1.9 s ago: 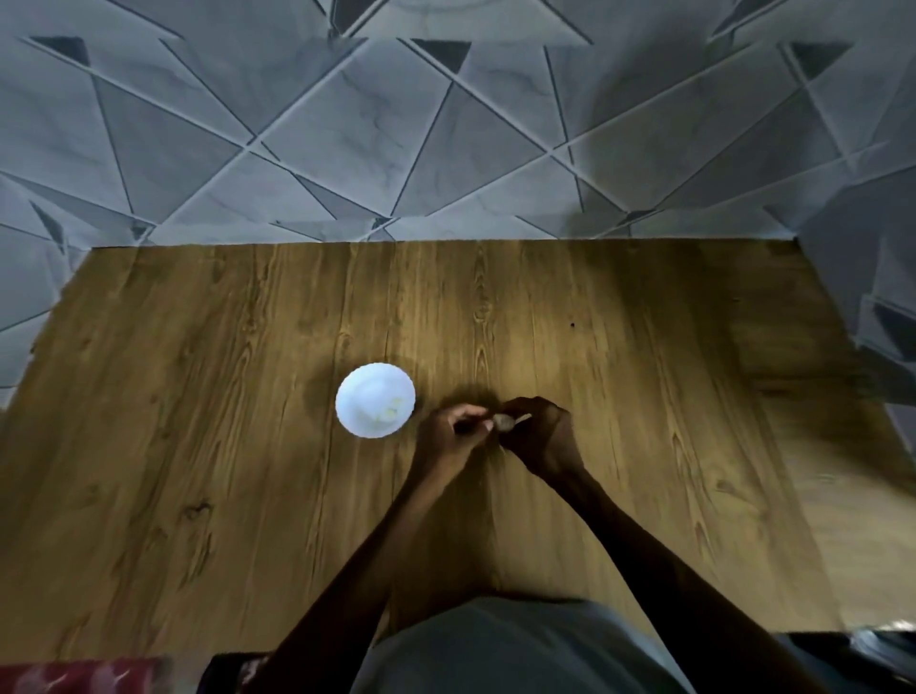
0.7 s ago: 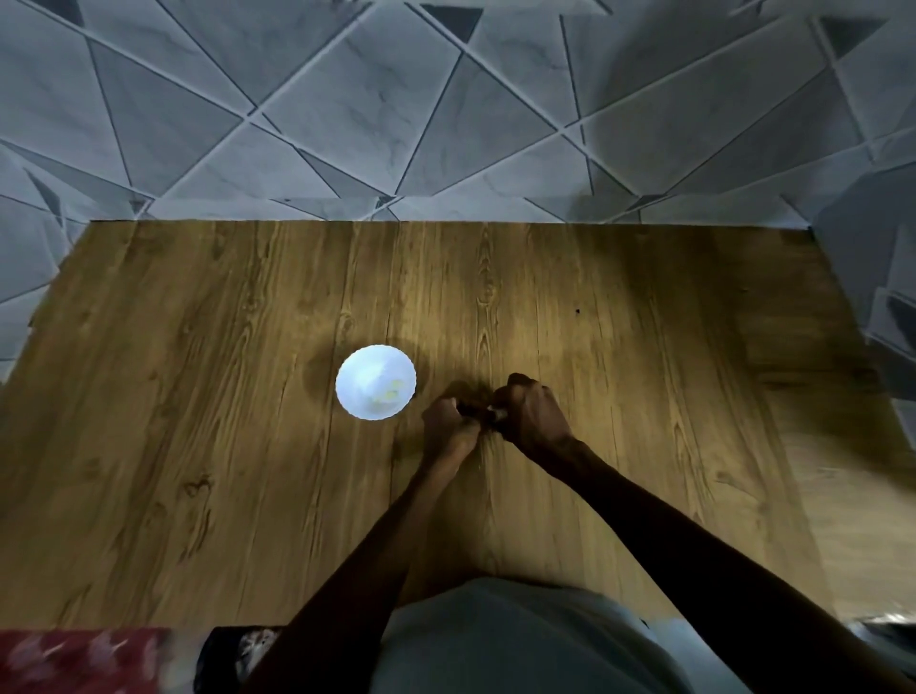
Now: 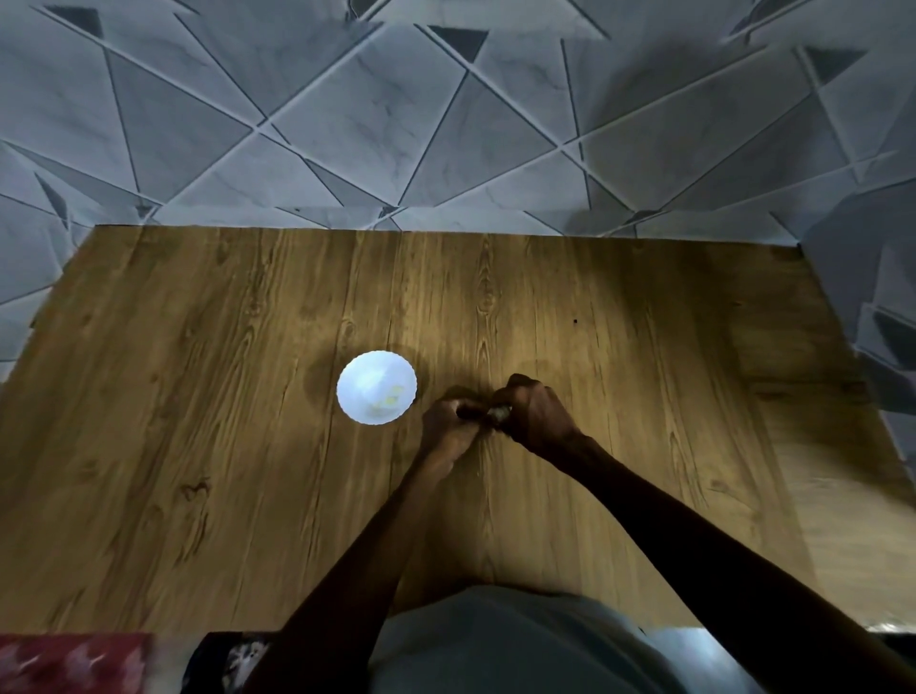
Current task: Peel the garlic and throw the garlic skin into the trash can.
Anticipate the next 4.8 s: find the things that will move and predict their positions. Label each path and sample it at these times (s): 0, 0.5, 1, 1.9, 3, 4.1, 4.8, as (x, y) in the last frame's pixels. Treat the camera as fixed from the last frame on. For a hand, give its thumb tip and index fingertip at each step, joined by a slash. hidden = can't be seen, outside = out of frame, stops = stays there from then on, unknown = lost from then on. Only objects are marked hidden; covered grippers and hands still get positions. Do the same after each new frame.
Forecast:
garlic bulb with stem: (499, 414) (511, 396) stops
small garlic clove: hidden (489, 410) (492, 425) hidden hidden (490, 457) (485, 453)
left hand: (490, 420)/(483, 407) (487, 413)/(486, 405) (486, 428)/(489, 418) (471, 438)/(476, 430) (480, 473)/(461, 426) (476, 456)/(481, 452) (474, 455)/(480, 454)
right hand: (487, 416)/(490, 411) (508, 399)/(501, 393) (507, 419)/(503, 423) (533, 455)/(523, 454) (523, 456)/(526, 438) (499, 460)/(500, 451) (505, 462)/(493, 460)

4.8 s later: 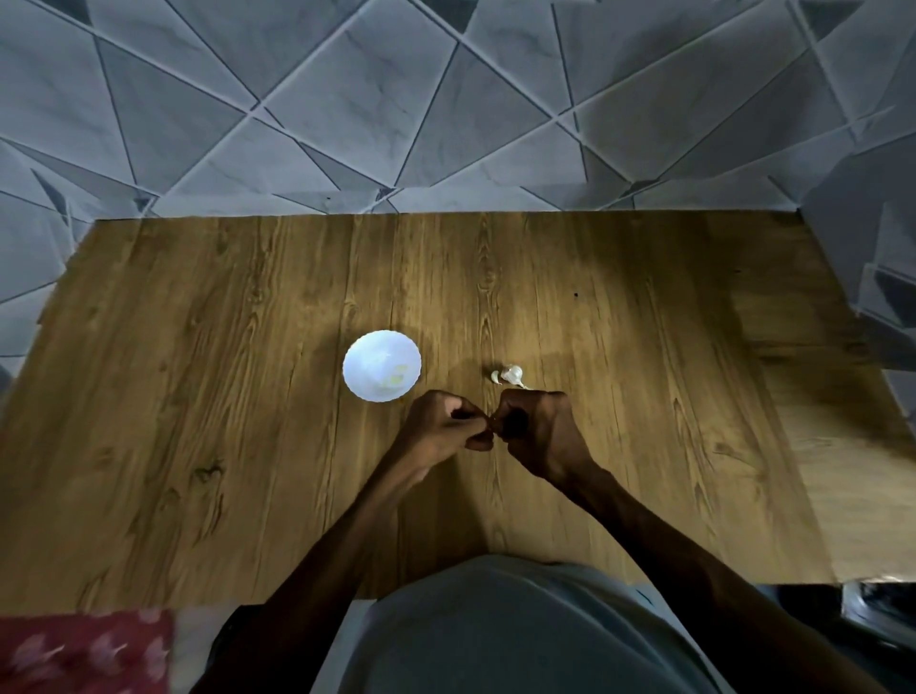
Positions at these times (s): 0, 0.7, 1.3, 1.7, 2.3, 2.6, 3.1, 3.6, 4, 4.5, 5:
small garlic clove: (491, 424) (497, 419) (495, 417) (498, 416) (490, 416) (489, 412) (487, 405) (491, 406) (485, 403) (482, 400) (488, 413)
left hand: (481, 426)/(487, 425) (491, 423)/(492, 424) (485, 415)/(488, 412) (487, 415)/(493, 413) (473, 415)/(478, 412) (481, 419)/(484, 409) (484, 408)/(483, 397) (486, 411)/(489, 397) (480, 405)/(480, 398) (472, 402)/(477, 396) (478, 414)/(481, 404)
right hand: (511, 432)/(500, 429) (505, 423)/(498, 422) (506, 423)/(500, 419) (510, 425)/(501, 418) (506, 419)/(500, 418) (501, 415)/(495, 410) (492, 404)/(487, 403) (498, 405)/(489, 404) (496, 395)/(489, 396) (497, 398)/(488, 394) (492, 413)/(482, 413)

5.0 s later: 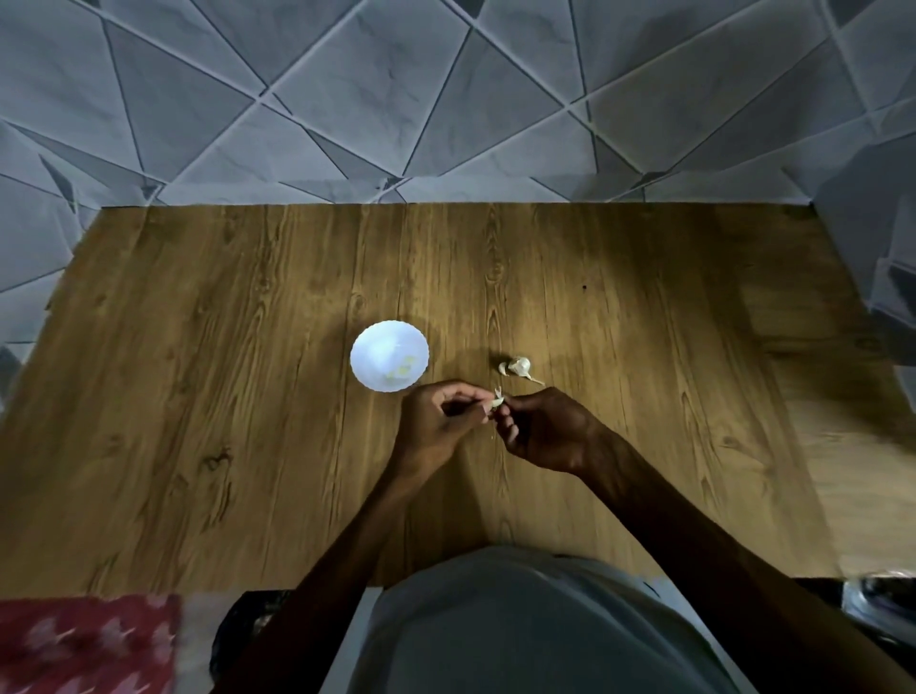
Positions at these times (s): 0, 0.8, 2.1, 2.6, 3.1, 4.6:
small garlic clove: (497, 403) (496, 406) (528, 437) stops
garlic skin scraps: (498, 393) (489, 403) (492, 402) (478, 407) hidden (298, 588)
left hand: (486, 404)/(490, 395) (483, 407)/(486, 400) (473, 410)/(479, 406) (443, 413)/(450, 404) (412, 434)/(426, 428) (302, 557)/(308, 556)
right hand: (500, 405)/(490, 404) (498, 407)/(498, 402) (538, 432)/(539, 430) (495, 418)/(485, 396) (479, 433)/(472, 419) (336, 575)/(334, 567)

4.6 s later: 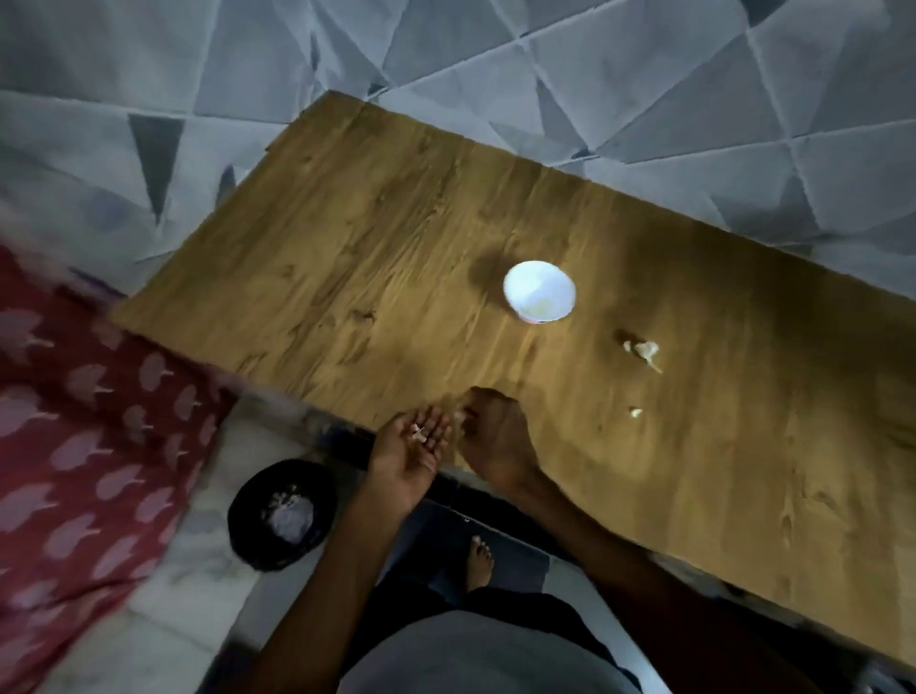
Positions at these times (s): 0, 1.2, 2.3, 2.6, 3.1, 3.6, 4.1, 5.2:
left hand: (420, 415)/(432, 412) (227, 530)/(243, 523) (581, 450)/(595, 449) (648, 424)/(657, 416) (613, 351)/(626, 353) (536, 290)/(531, 292) (585, 311)/(590, 312) (595, 410)/(584, 361)
right hand: (459, 432)/(456, 427) (251, 526)/(250, 525) (654, 486)/(642, 475) (718, 450)/(706, 441) (689, 395)/(680, 391) (642, 350)/(635, 349) (631, 343)/(622, 347) (643, 402)/(634, 401)

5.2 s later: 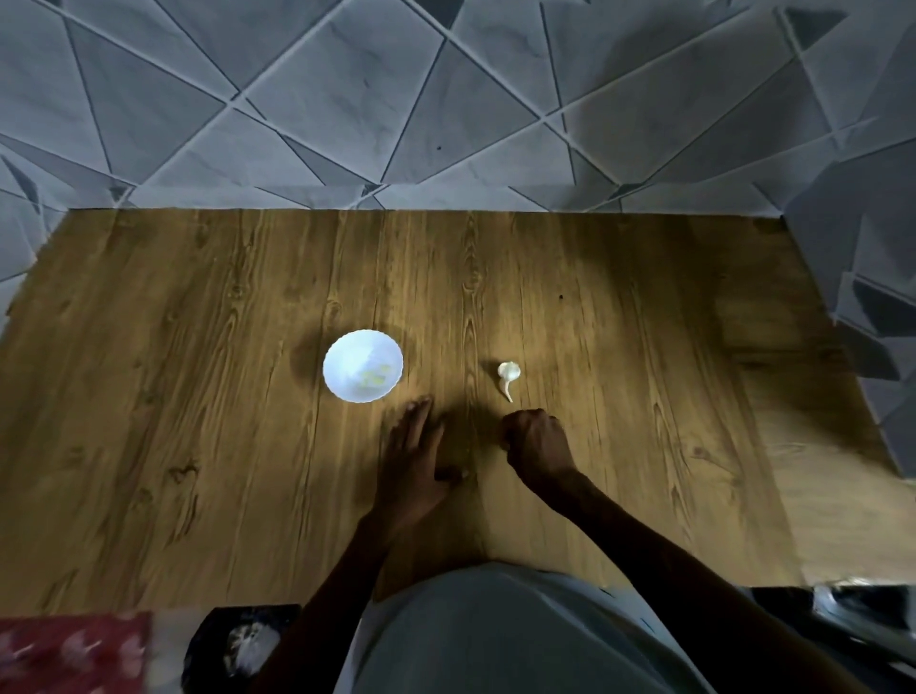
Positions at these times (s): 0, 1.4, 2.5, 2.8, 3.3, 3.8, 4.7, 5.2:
left hand: (465, 467)/(443, 413) (478, 437)/(476, 431) (468, 436)/(476, 432) (478, 434)/(482, 431) (471, 439)/(471, 440) (470, 439)/(470, 446) (456, 426)/(465, 420) (466, 425)/(465, 415)
right hand: (510, 435)/(504, 436) (488, 433)/(487, 425) (490, 429)/(492, 429) (489, 426)/(489, 427) (488, 430)/(486, 435) (491, 436)/(485, 435) (486, 427)/(482, 419) (492, 416)/(483, 417)

